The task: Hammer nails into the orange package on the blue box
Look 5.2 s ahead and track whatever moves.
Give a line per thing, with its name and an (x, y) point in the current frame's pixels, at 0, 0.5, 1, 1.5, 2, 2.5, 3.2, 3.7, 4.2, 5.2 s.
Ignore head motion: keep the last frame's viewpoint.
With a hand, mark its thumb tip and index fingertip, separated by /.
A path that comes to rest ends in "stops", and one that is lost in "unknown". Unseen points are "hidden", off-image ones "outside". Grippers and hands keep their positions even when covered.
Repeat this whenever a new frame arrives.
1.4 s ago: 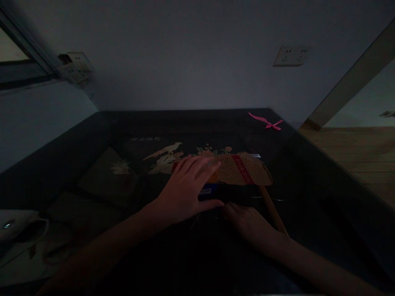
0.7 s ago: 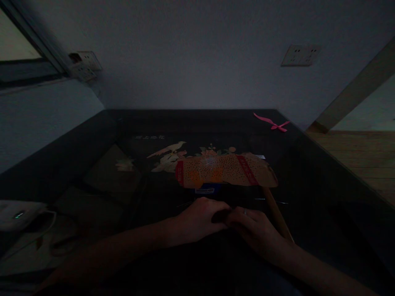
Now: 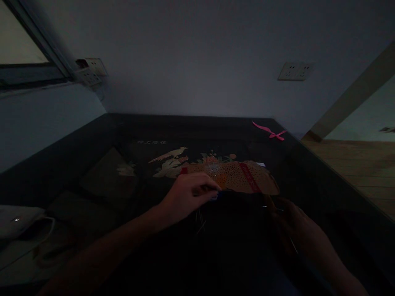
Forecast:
wooden-handled hammer: (273, 209) (279, 208) (286, 208) (311, 179) (263, 171) (244, 175) (249, 178) (244, 178) (242, 178) (240, 175)
small metal nail: (220, 190) (197, 162) (197, 164) (197, 164) (195, 163) (196, 165) (195, 163) (195, 166) stops
left hand: (215, 191)/(218, 191) (195, 165)/(197, 163) (195, 166)/(197, 164) (195, 165)/(197, 164) (193, 165)/(196, 163) (193, 165)/(195, 164) (191, 165)/(193, 164) (191, 168)/(193, 168) (192, 169)/(194, 169) (194, 171)/(196, 170)
right hand: (276, 212)/(277, 202) (276, 207)/(273, 200) (280, 206)/(274, 199) (311, 199)/(306, 186) (264, 215)/(264, 187) (246, 218)/(241, 196) (248, 219)/(245, 210) (243, 211)/(240, 206) (240, 209)/(237, 206) (253, 210)/(246, 197)

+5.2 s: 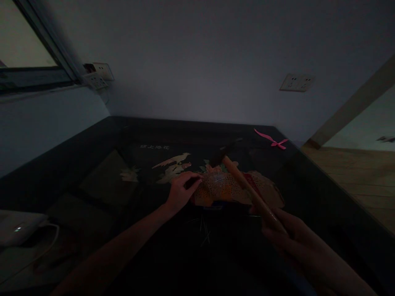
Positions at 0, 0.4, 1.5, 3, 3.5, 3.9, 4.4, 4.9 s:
wooden-handled hammer: (248, 188) (237, 187) (231, 191) (232, 197) (235, 194) (235, 194) (237, 193) (230, 199)
right hand: (261, 226)/(252, 210) (260, 228)/(250, 207) (254, 231)/(245, 212) (256, 238)/(243, 218) (258, 238)/(243, 216) (258, 238)/(243, 216) (259, 237)/(243, 217) (258, 240)/(239, 223)

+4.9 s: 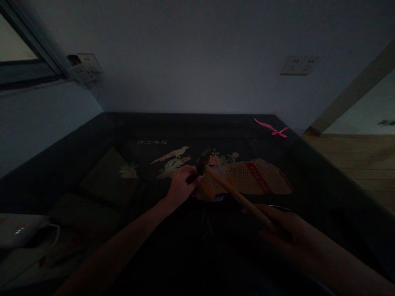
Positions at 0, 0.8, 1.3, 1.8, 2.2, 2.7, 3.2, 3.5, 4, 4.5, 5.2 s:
wooden-handled hammer: (232, 191) (233, 191) (235, 190) (239, 187) (234, 191) (239, 186) (233, 189) (237, 188) (233, 192) (252, 175) (259, 179)
left hand: (200, 175)/(199, 178) (201, 177)/(199, 179) (202, 176)/(199, 179) (201, 175)/(199, 178) (201, 176)/(200, 178) (199, 174)/(201, 175) (200, 174)/(202, 177) (200, 175)/(203, 177) (199, 175)/(201, 177) (200, 174)/(202, 174) (194, 223)/(196, 223)
right hand: (261, 231)/(241, 214) (260, 232)/(243, 212) (261, 231)/(244, 212) (262, 229)/(246, 208) (259, 233)/(242, 211) (263, 231)/(246, 209) (257, 228)/(239, 208) (259, 228)/(243, 205) (258, 233)/(240, 213) (256, 213)/(249, 197) (260, 215)/(253, 203)

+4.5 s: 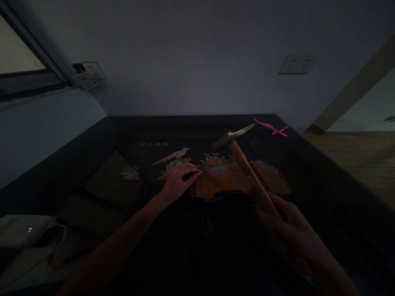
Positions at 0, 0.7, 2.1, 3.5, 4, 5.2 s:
wooden-handled hammer: (249, 173) (257, 177) (254, 179) (243, 181) stops
left hand: (199, 174)/(201, 174) (195, 221)/(196, 221) (210, 223)/(210, 220) (204, 174)/(205, 173) stops
right hand: (254, 210)/(247, 195) (258, 212)/(251, 200) (256, 215)/(247, 200) (254, 218)/(243, 198) (267, 223)/(252, 200) (265, 226)/(249, 202)

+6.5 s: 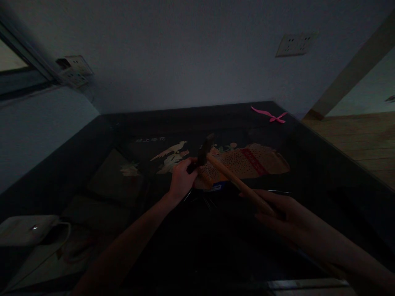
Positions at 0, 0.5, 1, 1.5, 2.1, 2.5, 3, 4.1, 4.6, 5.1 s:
wooden-handled hammer: (235, 179) (236, 174) (237, 176) (234, 179) (238, 174) (239, 173) (237, 176) (250, 167) stops
small metal nail: (187, 196) (187, 196) (187, 196) (187, 196) (187, 196) (187, 196) (187, 196) (187, 196) (189, 194) (195, 179)
left hand: (201, 167)/(200, 163) (201, 167)/(200, 165) (201, 167)/(200, 164) (200, 166)/(200, 164) (201, 166)/(201, 164) (201, 166)/(201, 164) (201, 166)/(200, 164) (196, 169)/(196, 161) (183, 195)/(179, 195) (174, 198)/(175, 201)
right hand: (256, 215)/(241, 195) (255, 213)/(242, 190) (256, 216)/(243, 194) (255, 214)/(241, 194) (258, 214)/(246, 194) (259, 216)/(247, 194) (255, 215)/(242, 195) (255, 200)/(247, 187) stops

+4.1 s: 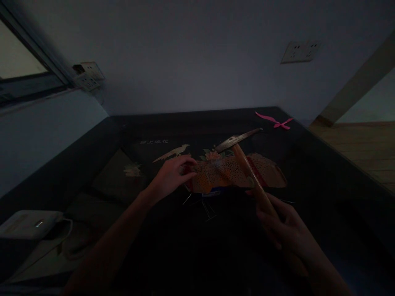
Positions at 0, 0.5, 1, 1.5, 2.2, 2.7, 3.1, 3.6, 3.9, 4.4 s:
wooden-handled hammer: (250, 174) (247, 174) (247, 173) (246, 175) (243, 175) (243, 175) (237, 176) (242, 174) stops
small metal nail: (187, 199) (188, 198) (194, 183) (203, 163) (207, 165) stops
left hand: (195, 173)/(196, 166) (182, 199)/(178, 199) (173, 201)/(174, 204) (198, 167)/(199, 167) (206, 167)/(207, 166) stops
right hand: (253, 208)/(247, 194) (252, 210)/(246, 194) (253, 211)/(247, 194) (252, 211)/(245, 194) (250, 209)/(242, 194) (251, 210)/(244, 193) (260, 217)/(248, 196) (263, 216)/(251, 192) stops

